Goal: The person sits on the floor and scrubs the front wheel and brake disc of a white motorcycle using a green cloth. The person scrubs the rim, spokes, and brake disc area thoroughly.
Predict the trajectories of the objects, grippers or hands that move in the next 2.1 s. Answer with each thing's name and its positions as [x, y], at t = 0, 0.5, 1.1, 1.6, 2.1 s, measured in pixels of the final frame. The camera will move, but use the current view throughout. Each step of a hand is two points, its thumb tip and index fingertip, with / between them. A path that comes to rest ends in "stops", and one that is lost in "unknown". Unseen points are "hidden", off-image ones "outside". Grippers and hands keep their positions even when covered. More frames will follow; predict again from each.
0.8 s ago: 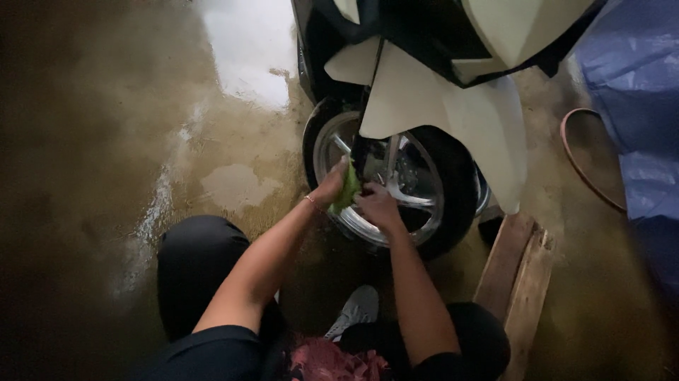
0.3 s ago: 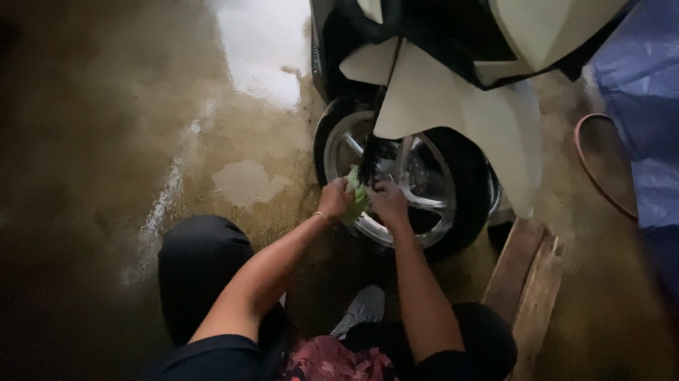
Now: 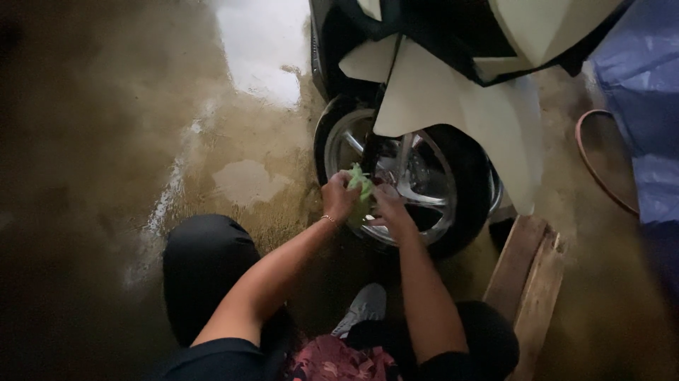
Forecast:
green cloth: [360, 186] [385, 183] [397, 177] [412, 183] [456, 203]
left hand: [360, 181]/[354, 182] [370, 182]/[356, 170] [381, 182]/[376, 157] [391, 180]/[373, 154] [456, 206]/[448, 185]
right hand: [370, 188]/[373, 186] [393, 192]/[395, 185] [409, 183]/[418, 177] [421, 196]/[433, 187] [469, 207]/[476, 200]

